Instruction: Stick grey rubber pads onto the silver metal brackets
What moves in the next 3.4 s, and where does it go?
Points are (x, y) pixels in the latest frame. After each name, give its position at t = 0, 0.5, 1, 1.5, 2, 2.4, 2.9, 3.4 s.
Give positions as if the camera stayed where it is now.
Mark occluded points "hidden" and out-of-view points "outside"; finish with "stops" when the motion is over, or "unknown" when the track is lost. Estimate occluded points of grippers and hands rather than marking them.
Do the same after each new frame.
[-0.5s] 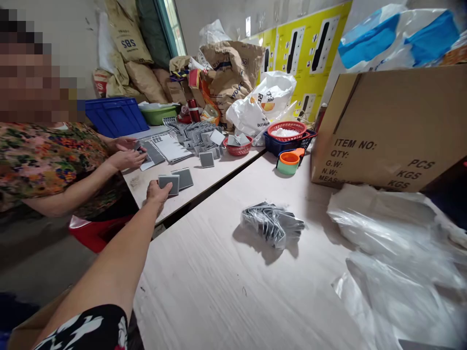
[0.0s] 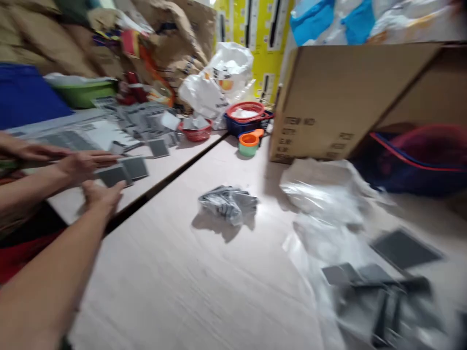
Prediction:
silver metal bracket with grey pad: (404, 250) (404, 250) (412, 240) (463, 222) hidden hidden hidden outside
silver metal bracket with grey pad: outside outside outside outside outside (292, 307) (282, 332) outside

